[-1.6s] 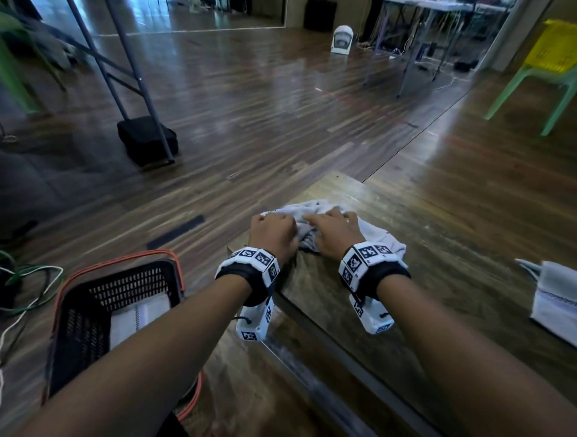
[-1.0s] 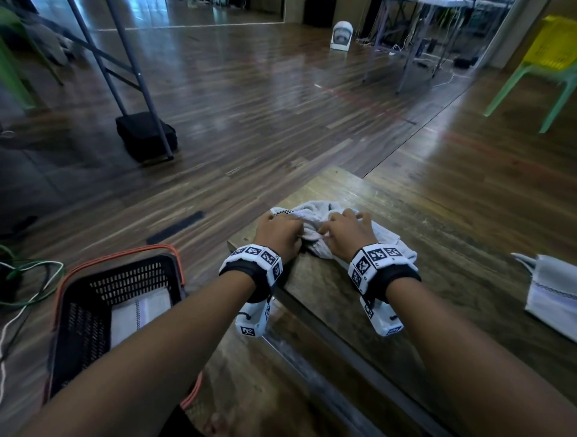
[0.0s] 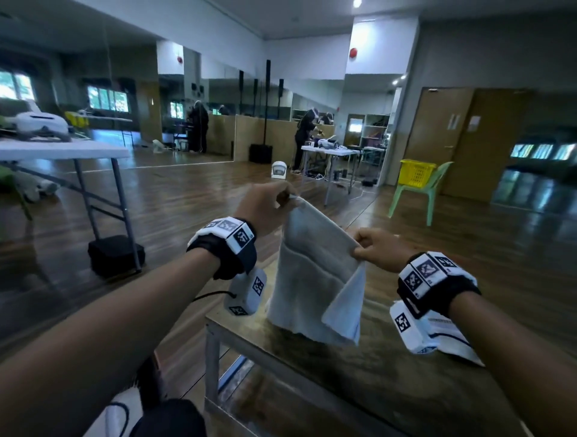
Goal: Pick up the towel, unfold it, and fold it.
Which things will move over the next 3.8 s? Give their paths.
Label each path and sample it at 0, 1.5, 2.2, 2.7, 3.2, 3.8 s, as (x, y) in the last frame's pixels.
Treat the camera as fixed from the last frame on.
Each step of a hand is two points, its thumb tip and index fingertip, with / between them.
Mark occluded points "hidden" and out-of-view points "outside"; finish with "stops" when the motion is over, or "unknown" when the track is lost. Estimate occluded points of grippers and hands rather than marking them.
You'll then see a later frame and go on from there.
white towel with checkered stripe: (317, 275) (406, 255) (365, 363) (359, 351) stops
left hand: (299, 200)/(293, 200) (335, 124)/(336, 124) (307, 349)/(308, 347) (298, 335)/(300, 337) (302, 331)/(301, 333) (297, 355)/(300, 356)
right hand: (349, 255)/(348, 253) (512, 141)/(516, 143) (432, 388)/(425, 390) (412, 365)/(408, 371) (431, 373)/(424, 370) (425, 405)/(416, 400)

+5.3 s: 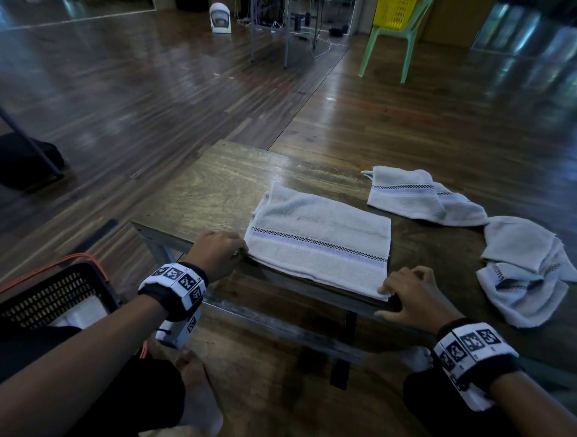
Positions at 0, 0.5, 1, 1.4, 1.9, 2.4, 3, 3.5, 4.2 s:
white towel with checkered stripe: (320, 241) (320, 229) (322, 233) (329, 222) (331, 243) (325, 249) (321, 264) (329, 239) (327, 243)
left hand: (242, 254)/(245, 250) (242, 234)/(241, 228) (244, 228)/(244, 222) (247, 195)/(245, 193) (249, 167)/(251, 165) (255, 185)/(257, 181) (248, 250)/(254, 248) (262, 226)/(268, 225) (250, 257)/(254, 252)
right hand: (379, 319)/(385, 301) (396, 277)/(392, 270) (405, 265)/(400, 254) (422, 225)/(419, 225) (440, 202)/(432, 199) (422, 207)/(419, 197) (383, 295)/(377, 292) (388, 260)/(382, 257) (404, 288)/(394, 280)

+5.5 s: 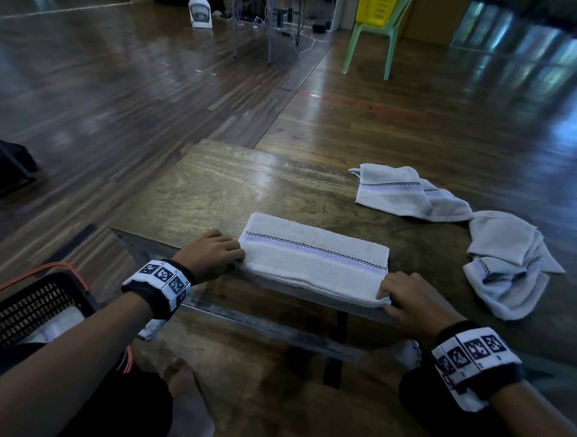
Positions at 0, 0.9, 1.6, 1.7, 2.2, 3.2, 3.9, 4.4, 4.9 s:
white towel with checkered stripe: (315, 258) (322, 274) (328, 265) (329, 265) (326, 264) (296, 251) (343, 249) (324, 251) (307, 254)
left hand: (231, 271)/(239, 263) (253, 227)/(253, 227) (271, 215)/(275, 206) (293, 227)/(299, 215) (312, 257)/(303, 229) (330, 331)/(344, 294) (349, 262)/(335, 260) (289, 242)/(283, 251) (275, 242)/(269, 243)
right hand: (383, 306)/(378, 301) (400, 250)/(394, 251) (389, 239)/(387, 231) (368, 238)/(365, 226) (351, 260)/(362, 240) (370, 260)/(368, 257) (410, 227)/(392, 221) (332, 209)/(333, 208) (315, 211)/(319, 214)

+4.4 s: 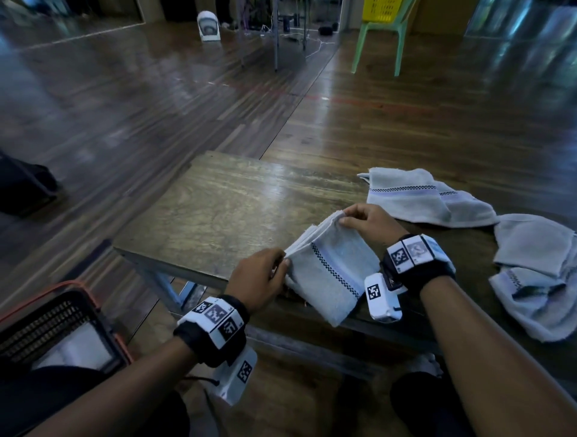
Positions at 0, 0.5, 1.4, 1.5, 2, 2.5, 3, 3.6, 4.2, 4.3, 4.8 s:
white towel with checkered stripe: (330, 268) (314, 269) (329, 308) (329, 306) (330, 302) (331, 303) (333, 300) (336, 298) (333, 293) stops
left hand: (290, 260)/(285, 268) (278, 258)/(272, 259) (294, 261)/(295, 257) (294, 258)/(294, 255) (299, 258)/(299, 253) (306, 263)/(307, 262) (305, 256)/(306, 255) (322, 274)/(319, 271) (323, 272)/(319, 248) (319, 269)/(314, 245) (285, 262)/(276, 255)
right hand: (337, 221)/(339, 220) (320, 223)/(325, 225) (366, 277)/(363, 271) (366, 273)/(364, 268) (360, 268)/(359, 260) (358, 268)/(362, 264) (360, 260)/(360, 262) (358, 264)/(353, 260) (341, 276)/(352, 252) (346, 273)/(354, 250) (366, 274)/(370, 273)

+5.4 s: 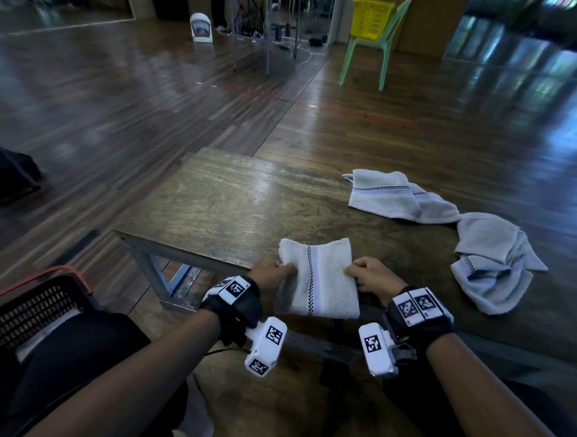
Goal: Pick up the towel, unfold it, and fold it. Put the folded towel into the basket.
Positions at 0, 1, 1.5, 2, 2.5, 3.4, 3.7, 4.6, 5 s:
white towel with checkered stripe: (318, 278) (250, 297) (54, 307) outside (45, 367) (63, 341) (66, 341) (69, 340) (76, 334)
left hand: (294, 268)/(281, 276) (195, 306)/(200, 298) outside outside outside (17, 352)/(15, 355) (21, 356)/(16, 359) (47, 347)/(30, 337) (2, 348)/outside
right hand: (343, 268)/(345, 273) (289, 290)/(282, 287) (99, 274)/(80, 272) outside (46, 345)/(53, 348) (71, 320)/(77, 321) (74, 318)/(79, 313) (62, 334)/(66, 313) (46, 340)/(71, 335)

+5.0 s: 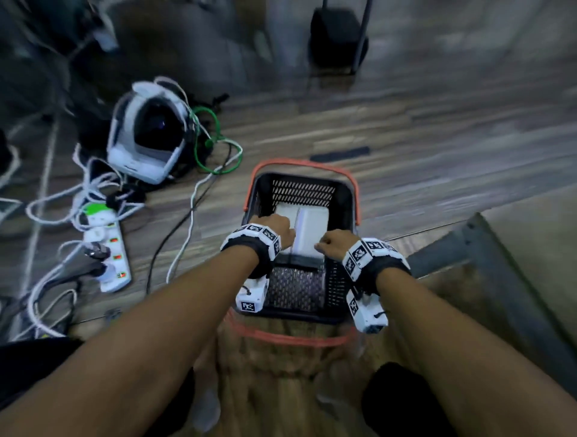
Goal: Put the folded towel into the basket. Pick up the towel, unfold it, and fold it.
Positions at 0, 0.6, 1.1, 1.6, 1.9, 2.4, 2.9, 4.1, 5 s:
left hand: (294, 227)/(280, 235) outside unknown
right hand: (315, 246)/(328, 256) outside unknown

